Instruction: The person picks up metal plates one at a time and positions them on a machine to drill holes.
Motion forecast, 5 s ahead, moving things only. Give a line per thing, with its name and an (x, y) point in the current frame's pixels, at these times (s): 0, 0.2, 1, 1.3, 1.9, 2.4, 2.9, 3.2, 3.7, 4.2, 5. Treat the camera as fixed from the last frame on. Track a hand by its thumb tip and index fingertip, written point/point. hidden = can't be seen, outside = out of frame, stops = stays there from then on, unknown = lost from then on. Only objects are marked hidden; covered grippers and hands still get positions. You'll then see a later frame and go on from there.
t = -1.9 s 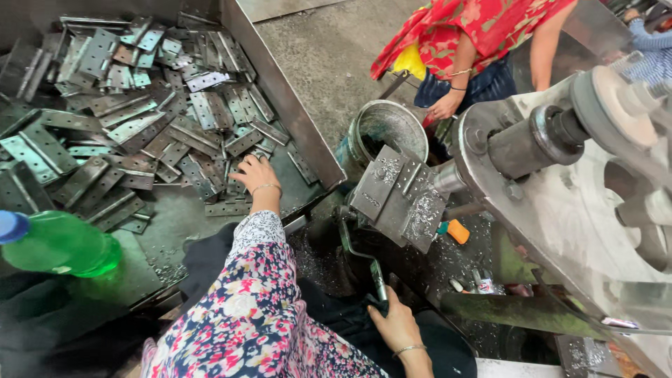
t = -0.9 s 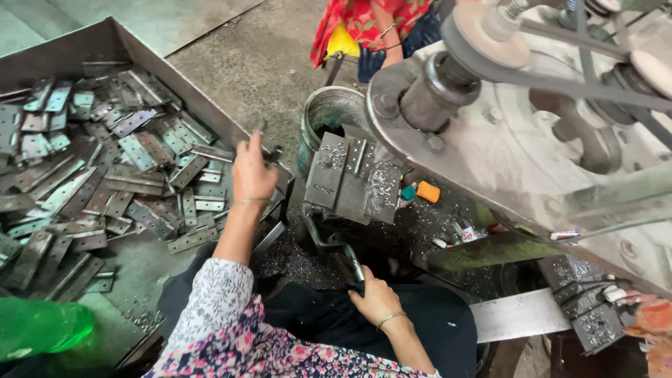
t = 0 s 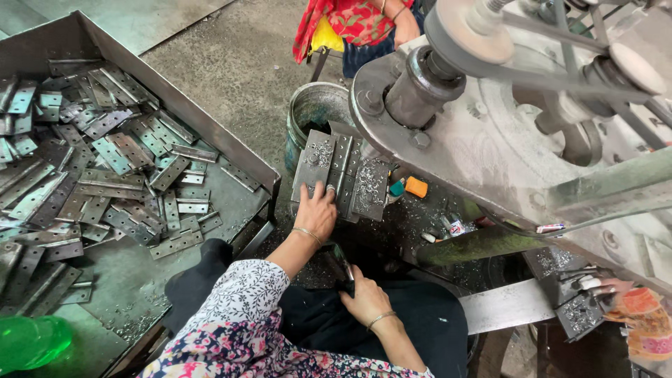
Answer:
steel hinge plate: (348, 152) (347, 150) (350, 140) (351, 141) (350, 135) hidden hidden hidden hidden hidden hidden
steel hinge plate: (340, 190) (340, 187) (344, 178) (347, 177) (346, 170) (346, 169) (351, 156) (343, 166) (341, 199) (349, 194) (338, 194)
bent metal lever handle: (340, 258) (340, 258) (339, 269) (342, 263) (340, 266) (338, 273) (338, 272) (340, 265) (343, 263) (348, 254) (348, 254)
left hand: (331, 214)/(328, 209) (335, 210)/(330, 206) (336, 212)/(333, 203) (338, 206)/(334, 202) (337, 196)/(333, 193) (335, 198)/(332, 191) (338, 189)/(337, 182) (333, 198)/(330, 191) (326, 229)/(327, 215) (338, 200)/(335, 195) (325, 203)/(327, 193)
right hand: (343, 293)/(353, 263) (342, 296)/(354, 266) (336, 302)/(349, 276) (344, 300)/(356, 272) (343, 303)/(355, 276) (338, 304)/(351, 277) (335, 311)/(349, 283) (342, 299)/(353, 271) (343, 296)/(355, 268) (366, 247)/(377, 226) (348, 222)/(344, 201)

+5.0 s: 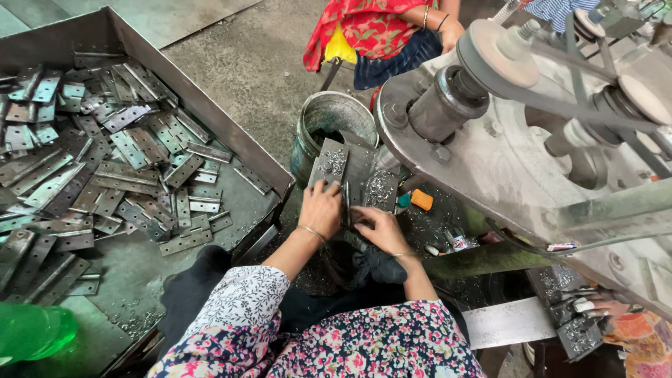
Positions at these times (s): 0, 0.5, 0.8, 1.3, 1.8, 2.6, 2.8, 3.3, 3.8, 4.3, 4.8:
steel hinge plate: (348, 200) (352, 201) (351, 191) (352, 187) (356, 178) (354, 168) (358, 164) (358, 165) (364, 168) stops
steel hinge plate: (145, 219) (145, 219) (145, 219) (145, 219) (145, 219) (145, 219) (145, 219) (145, 219) (145, 219) (166, 223) (151, 231)
bent metal lever handle: (354, 255) (354, 255) (351, 265) (341, 279) (343, 278) (344, 271) (339, 278) (345, 274) (350, 267) (353, 255) (355, 257)
left hand: (334, 208)/(337, 198) (350, 224)/(342, 209) (347, 213)/(341, 206) (344, 216)/(339, 209) (344, 203)/(341, 197) (344, 205)/(342, 198) (348, 199)/(344, 193) (346, 199)/(341, 192) (334, 189)/(331, 178) (198, 225)/(183, 213) (170, 229)/(138, 228)
right hand: (356, 227)/(353, 206) (360, 258)/(365, 223) (351, 305)/(365, 267) (336, 315)/(351, 285) (337, 312)/(351, 285) (345, 308)/(356, 281) (335, 312)/(350, 284) (345, 310)/(355, 283) (351, 303)/(362, 278) (359, 292)/(370, 268) (361, 296)/(368, 273)

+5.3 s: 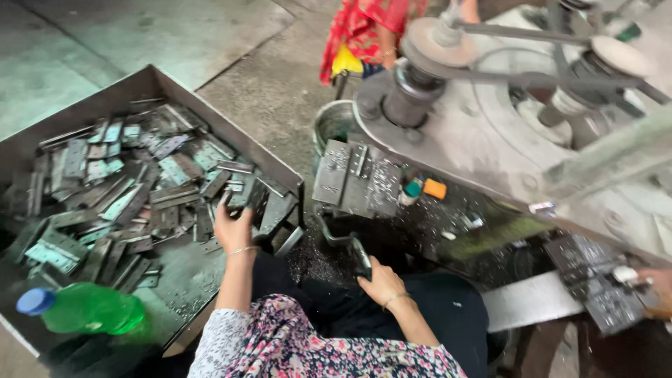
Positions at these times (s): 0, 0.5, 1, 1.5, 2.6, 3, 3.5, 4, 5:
steel hinge plate: (242, 195) (356, 192) (349, 188) (346, 182) (349, 179) (348, 175) (348, 165) (351, 161) (348, 203)
bent metal lever handle: (357, 248) (359, 252) (353, 249) (350, 252) (350, 256) (349, 266) (350, 263) (349, 260) (352, 255)
left hand: (247, 211)/(230, 196) (352, 229)/(357, 209) (343, 206)/(343, 195) (347, 202)/(344, 200) (344, 201)/(341, 197) (343, 203)/(341, 197) (345, 196)/(342, 186) (347, 188)/(345, 181) (334, 235)/(336, 221)
right hand: (360, 278)/(371, 258) (360, 282)/(367, 257) (356, 280)/(367, 254) (353, 287)/(362, 260) (354, 289)/(364, 263) (348, 298)/(359, 272) (350, 303)/(357, 271) (353, 295)/(361, 270) (353, 286)/(362, 263)

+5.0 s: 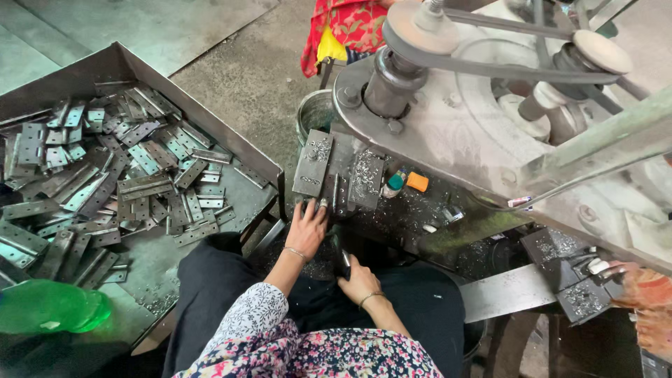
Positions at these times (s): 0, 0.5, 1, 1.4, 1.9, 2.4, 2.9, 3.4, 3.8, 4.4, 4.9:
steel hinge plate: (335, 194) (337, 203) (355, 196) (336, 189) (338, 178) (338, 172) (339, 172) (342, 162) (343, 158) stops
left hand: (321, 228)/(323, 214) (327, 223)/(330, 211) (333, 204)/(334, 199) (321, 201)/(321, 188) (335, 198)/(332, 193) (334, 196)/(332, 191) (333, 194)/(331, 188) (334, 191)/(331, 186) (334, 190)/(332, 182) (322, 187)/(321, 175) (214, 236)/(214, 225)
right hand: (340, 279)/(350, 257) (341, 282)/(352, 258) (369, 203)/(375, 193) (339, 216)/(334, 198) (339, 295)/(352, 266) (341, 288)/(351, 262) (338, 297)/(350, 271) (343, 284)/(353, 259) (340, 289)/(354, 258) (343, 290)/(354, 262) (346, 282)/(354, 256)

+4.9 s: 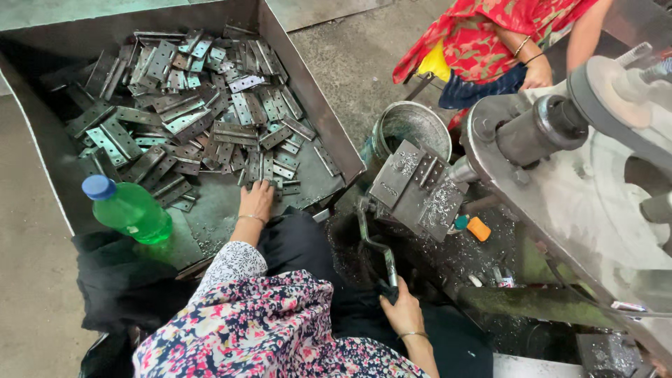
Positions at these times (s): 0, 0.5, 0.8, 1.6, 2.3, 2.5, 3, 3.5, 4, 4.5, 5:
steel hinge plate: (428, 172) (428, 172) (428, 172) (428, 172) (428, 172) (428, 172) (429, 170) (431, 162) (431, 155) hidden hidden
steel hinge plate: (262, 192) (258, 198) (258, 202) (243, 199) (446, 220) (433, 214) (424, 204) (425, 195) (430, 187) (430, 182) (433, 178)
bent metal lever handle: (388, 259) (391, 260) (392, 261) (390, 259) (391, 263) (389, 265) (389, 266) (373, 271) (374, 270) (374, 270) (376, 265)
left hand: (268, 200)/(271, 189) (262, 213)/(263, 196) (258, 220)/(261, 207) (256, 194)/(226, 189) (402, 229)/(423, 223) (392, 232)/(414, 221) (395, 217)/(392, 211) (396, 214)/(392, 208) (396, 204)/(398, 195) (403, 193)/(399, 189) (402, 197)/(400, 192)
right hand: (382, 297)/(397, 274) (383, 297)/(397, 274) (385, 297)/(400, 275) (383, 297)/(397, 274) (381, 300)/(396, 276) (379, 299)/(398, 275) (378, 299)/(396, 274) (360, 302)/(381, 281) (359, 302)/(379, 281) (359, 301)/(379, 279) (367, 301)/(385, 280)

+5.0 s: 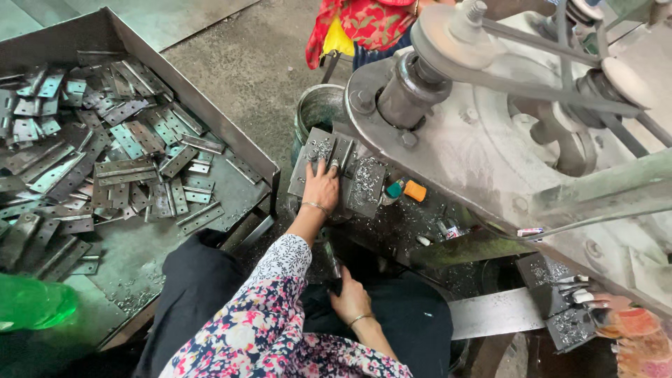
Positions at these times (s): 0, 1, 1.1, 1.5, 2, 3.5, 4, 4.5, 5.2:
steel hinge plate: (345, 159) (335, 205) (335, 202) (338, 205) (346, 189) (343, 179) (339, 178) (343, 177) (341, 172)
left hand: (336, 184)/(334, 179) (320, 232)/(321, 221) (322, 232)/(323, 221) (316, 207)/(312, 201) (325, 198)/(322, 180) (335, 203)/(332, 200) (334, 204)/(331, 198) (334, 202)/(332, 196) (335, 196)/(332, 189)
right hand: (331, 294)/(345, 268) (335, 290)/(346, 263) (334, 291)/(346, 264) (357, 239)/(366, 224) (350, 216)/(348, 200) (333, 295)/(346, 264) stops

